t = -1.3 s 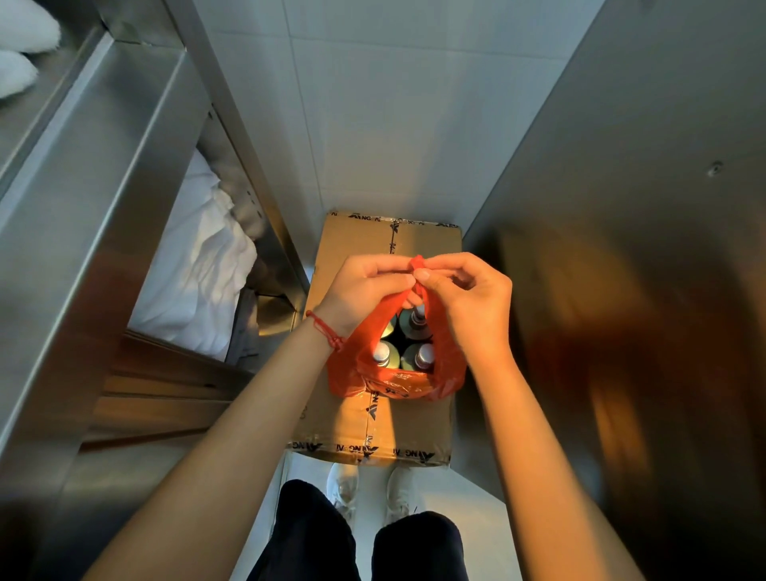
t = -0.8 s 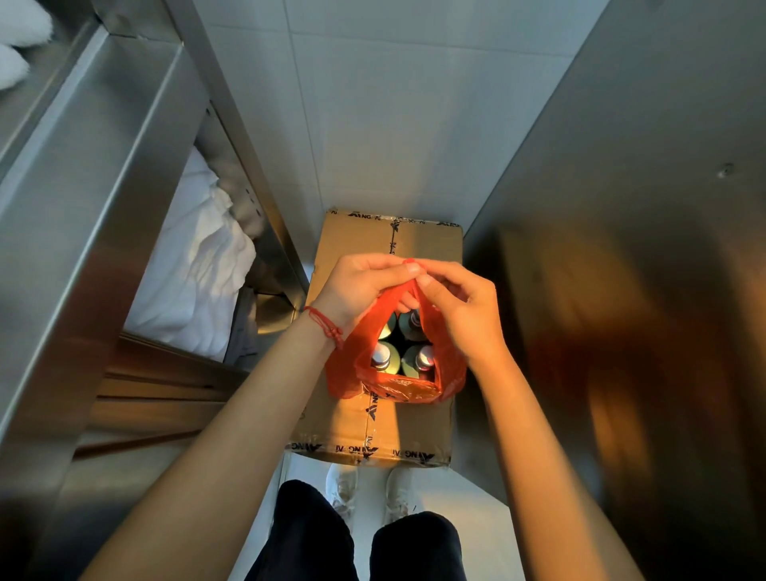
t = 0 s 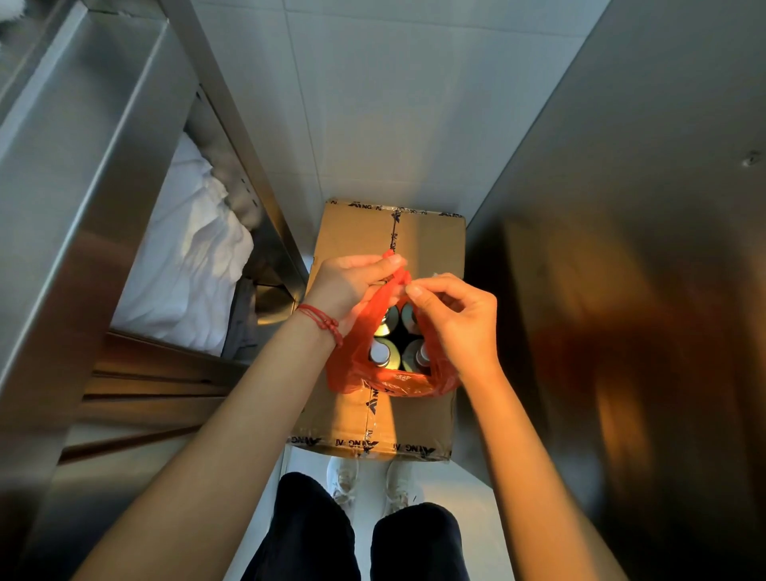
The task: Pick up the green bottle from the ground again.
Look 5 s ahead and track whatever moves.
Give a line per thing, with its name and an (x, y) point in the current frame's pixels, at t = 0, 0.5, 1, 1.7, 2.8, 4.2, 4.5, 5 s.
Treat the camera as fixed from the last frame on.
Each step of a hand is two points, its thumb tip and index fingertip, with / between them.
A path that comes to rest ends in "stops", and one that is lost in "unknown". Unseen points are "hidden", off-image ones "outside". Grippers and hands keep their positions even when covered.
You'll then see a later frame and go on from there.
red plastic bag of green pump bottles: (394, 345) (393, 347) (405, 351) (404, 345) (398, 346) (397, 454) (384, 577) outside
left hand: (401, 259)/(401, 263) (405, 267)/(409, 264) (403, 274)/(405, 274) (371, 278)/(373, 274) (413, 272)/(416, 258) (405, 307)/(425, 304) (289, 448)/(277, 417) outside
right hand: (409, 290)/(406, 281) (394, 295)/(402, 298) (415, 299)/(407, 288) (450, 287)/(439, 293) (429, 269)/(427, 270) (385, 344)/(378, 365) (346, 459)/(347, 494) outside

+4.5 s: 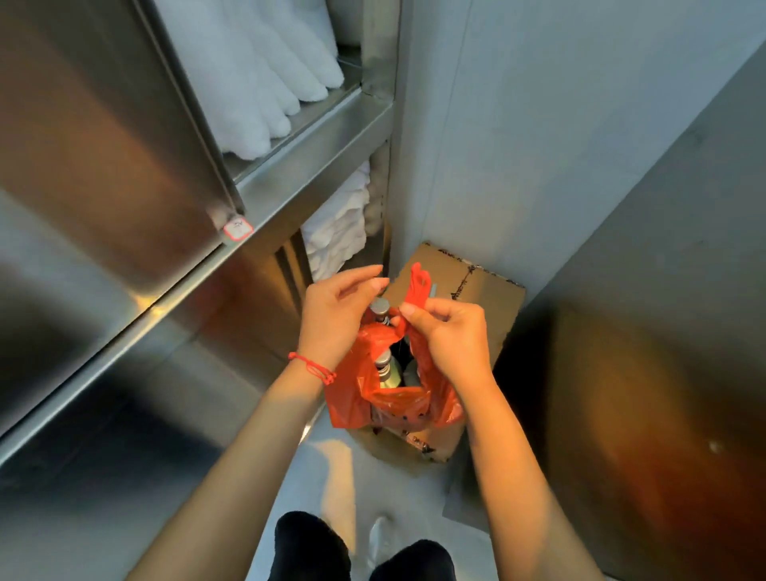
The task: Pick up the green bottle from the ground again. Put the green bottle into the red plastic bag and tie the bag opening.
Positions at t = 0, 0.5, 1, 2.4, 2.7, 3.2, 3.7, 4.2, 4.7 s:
red plastic bag of green pump bottles: (394, 377) (284, 555) outside hidden hidden hidden hidden hidden hidden
left hand: (379, 281)/(381, 262) (214, 474)/(219, 446) outside unknown
right hand: (400, 304)/(395, 318) (293, 445)/(281, 475) outside unknown

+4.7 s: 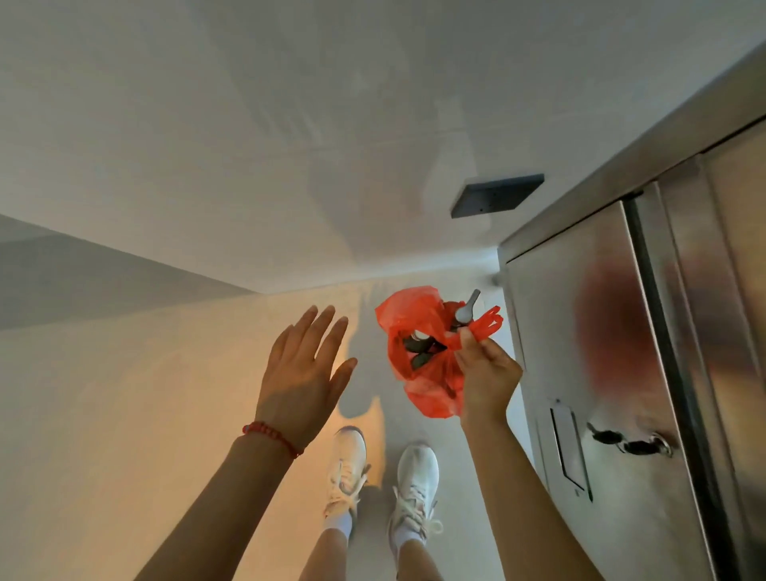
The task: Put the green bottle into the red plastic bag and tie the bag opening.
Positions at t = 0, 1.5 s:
red plastic bag of green pump bottles: (427, 351) (421, 330)
left hand: (356, 350)/(339, 331) (381, 355)/(371, 332)

